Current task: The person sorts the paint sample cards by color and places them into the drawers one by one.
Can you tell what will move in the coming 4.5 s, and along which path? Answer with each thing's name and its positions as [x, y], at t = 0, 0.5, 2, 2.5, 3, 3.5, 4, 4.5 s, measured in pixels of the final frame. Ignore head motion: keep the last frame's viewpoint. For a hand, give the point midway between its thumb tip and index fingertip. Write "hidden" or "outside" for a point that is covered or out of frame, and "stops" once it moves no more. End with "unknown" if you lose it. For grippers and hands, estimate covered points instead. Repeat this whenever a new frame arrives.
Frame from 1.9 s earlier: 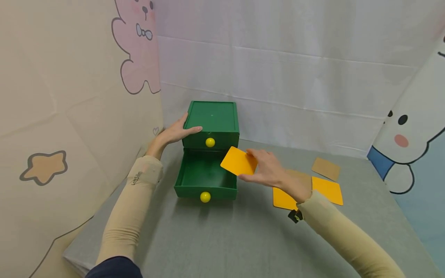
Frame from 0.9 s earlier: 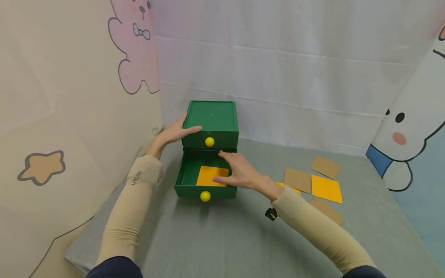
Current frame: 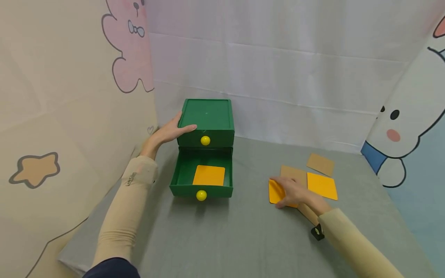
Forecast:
yellow paint sample card: [282, 192] [277, 197] [231, 165] [214, 165] [205, 167] [208, 173] stops
right hand: [271, 192] [265, 194] [222, 163] [206, 163] [198, 167] [229, 167] [310, 173] [321, 184]

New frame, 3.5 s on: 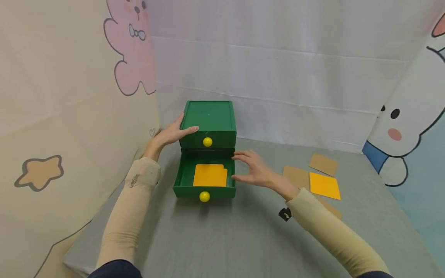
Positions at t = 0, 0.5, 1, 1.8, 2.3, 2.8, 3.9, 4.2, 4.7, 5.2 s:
yellow paint sample card: [325, 186] [325, 186] [323, 184] [324, 180] [311, 169] [294, 165] [253, 158] [243, 158] [225, 161] [212, 162]
right hand: [231, 168] [311, 173] [322, 184] [326, 184] [310, 173] [293, 164] [252, 158] [242, 159] [225, 161] [212, 161]

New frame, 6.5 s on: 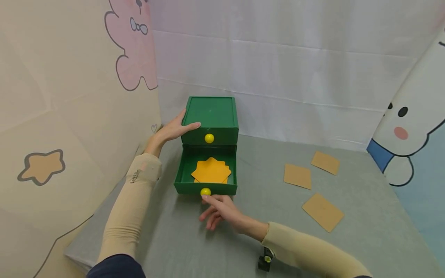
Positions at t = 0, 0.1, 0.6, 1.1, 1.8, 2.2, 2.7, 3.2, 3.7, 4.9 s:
green drawer with yellow knob: [207, 172] [207, 172] [207, 171] [208, 168] [208, 162] [208, 158] [209, 154] stops
right hand: [201, 200] [200, 197] [199, 195] [201, 190] [201, 183] [201, 178] [202, 172] [204, 165] [205, 162] [205, 170]

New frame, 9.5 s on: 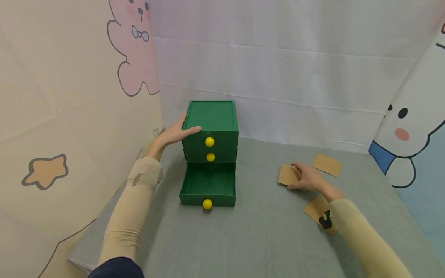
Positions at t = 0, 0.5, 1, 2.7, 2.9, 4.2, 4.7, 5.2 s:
brown paint sample card: [291, 176] [270, 174] [251, 173] [215, 187] stops
brown paint sample card: [327, 165] [327, 165] [327, 165] [327, 165] [327, 165] [321, 165] [313, 165] [296, 163]
right hand: [288, 175] [268, 175] [249, 176] [301, 154] [320, 162] [321, 165] [313, 165] [296, 163]

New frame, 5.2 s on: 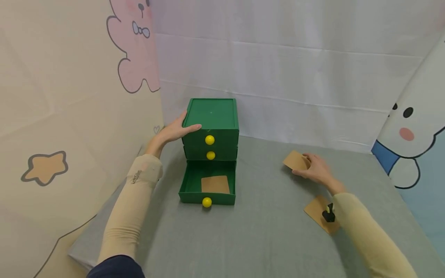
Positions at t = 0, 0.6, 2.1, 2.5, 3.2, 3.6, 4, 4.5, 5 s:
brown paint sample card: [297, 162] [277, 163] [221, 174] [216, 183] stops
brown paint sample card: [323, 214] [323, 214] [323, 214] [323, 214] [323, 214] [324, 213] [324, 214] [322, 212] [295, 198]
right hand: [297, 162] [276, 165] [221, 176] [233, 172] [318, 205] [322, 209] [322, 209] [320, 207] [293, 191]

